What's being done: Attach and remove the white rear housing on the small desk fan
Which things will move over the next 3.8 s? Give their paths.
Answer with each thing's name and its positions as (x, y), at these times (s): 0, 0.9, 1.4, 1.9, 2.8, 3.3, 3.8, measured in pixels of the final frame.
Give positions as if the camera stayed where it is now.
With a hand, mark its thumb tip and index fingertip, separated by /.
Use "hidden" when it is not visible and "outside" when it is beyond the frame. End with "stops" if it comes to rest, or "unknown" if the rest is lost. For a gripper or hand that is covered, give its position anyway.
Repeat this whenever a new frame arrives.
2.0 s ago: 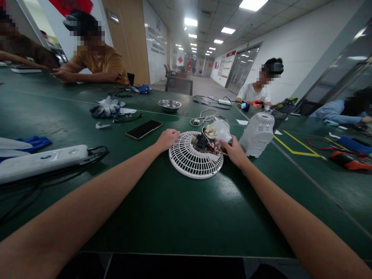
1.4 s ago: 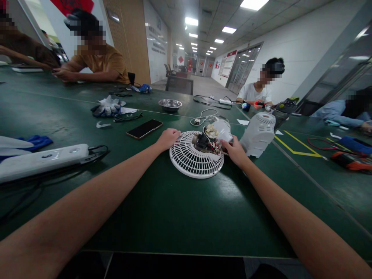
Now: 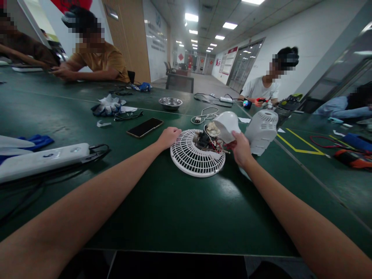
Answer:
white vented rear motor housing: (227, 126) (208, 127) (210, 126) (210, 126) (210, 128) (212, 126) (216, 124)
right hand: (231, 131)/(228, 131) (214, 142)/(223, 124) (212, 144)/(227, 127) (211, 146)/(227, 129) (211, 146)/(227, 131) (214, 143)/(230, 131) (217, 140)/(232, 130)

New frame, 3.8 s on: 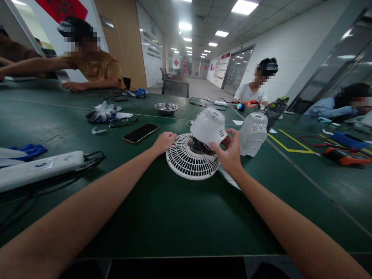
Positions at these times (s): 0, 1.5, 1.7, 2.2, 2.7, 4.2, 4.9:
white vented rear motor housing: (209, 128) (202, 134) (204, 133) (222, 124) (206, 129) (203, 137) (203, 136)
right hand: (210, 143)/(224, 133) (205, 148)/(218, 135) (207, 147)/(219, 135) (229, 132)/(233, 131) (212, 143)/(220, 128) (209, 149)/(215, 133) (208, 150)/(213, 132)

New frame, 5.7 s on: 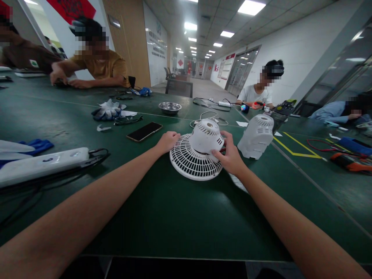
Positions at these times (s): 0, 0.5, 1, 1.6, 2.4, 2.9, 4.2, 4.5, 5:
white vented rear motor housing: (207, 136) (207, 137) (207, 137) (206, 137) (207, 136) (228, 127) hidden (221, 127) (208, 137)
right hand: (212, 151)/(218, 134) (211, 150)/(218, 134) (211, 151)/(218, 133) (212, 151)/(218, 134) (210, 150)/(219, 133) (241, 130)/(230, 132) unknown

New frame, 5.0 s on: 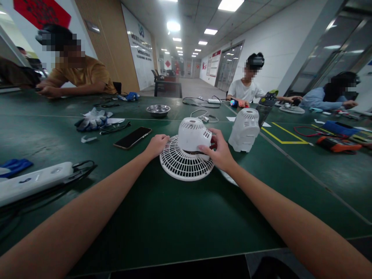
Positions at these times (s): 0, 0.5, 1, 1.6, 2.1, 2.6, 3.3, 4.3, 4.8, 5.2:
left hand: (169, 136)/(169, 144) (169, 136)/(169, 144) (170, 136)/(169, 144) (170, 136)/(169, 144) (177, 135)/(181, 129) (190, 151)/(190, 139) (189, 152)/(190, 140) (189, 151)/(190, 133) (196, 163)/(190, 119) (194, 162)/(189, 120)
right hand: (199, 147)/(206, 131) (198, 148)/(207, 130) (198, 148)/(206, 130) (198, 148)/(206, 130) (201, 149)/(209, 131) (203, 151)/(206, 128) (201, 151)/(203, 135) (200, 155)/(206, 131) (199, 158)/(204, 127) (204, 160)/(201, 128)

